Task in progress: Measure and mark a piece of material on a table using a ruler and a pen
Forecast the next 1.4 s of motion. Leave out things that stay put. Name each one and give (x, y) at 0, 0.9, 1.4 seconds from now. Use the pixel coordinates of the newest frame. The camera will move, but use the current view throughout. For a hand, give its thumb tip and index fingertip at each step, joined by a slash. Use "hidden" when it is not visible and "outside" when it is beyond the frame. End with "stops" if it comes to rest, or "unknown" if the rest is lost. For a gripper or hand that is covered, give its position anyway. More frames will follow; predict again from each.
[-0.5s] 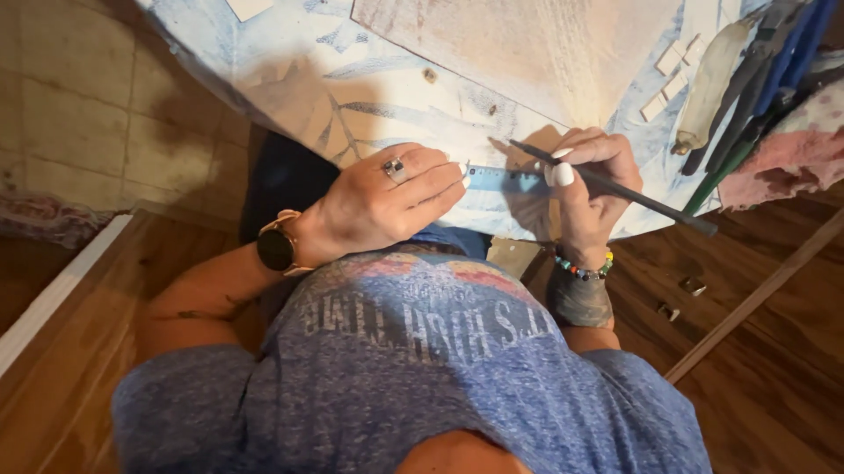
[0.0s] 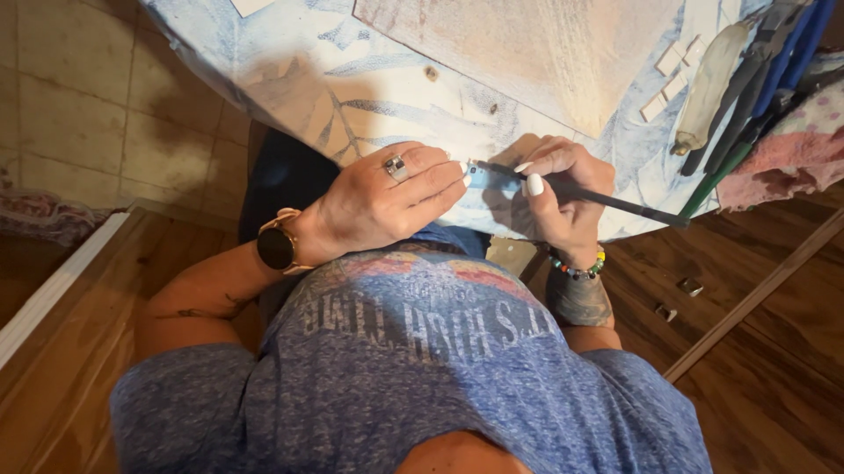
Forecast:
black pen: (580, 194) (580, 191) (598, 194)
right hand: (523, 176)/(516, 171) (517, 172)/(510, 170) (546, 178)/(541, 172)

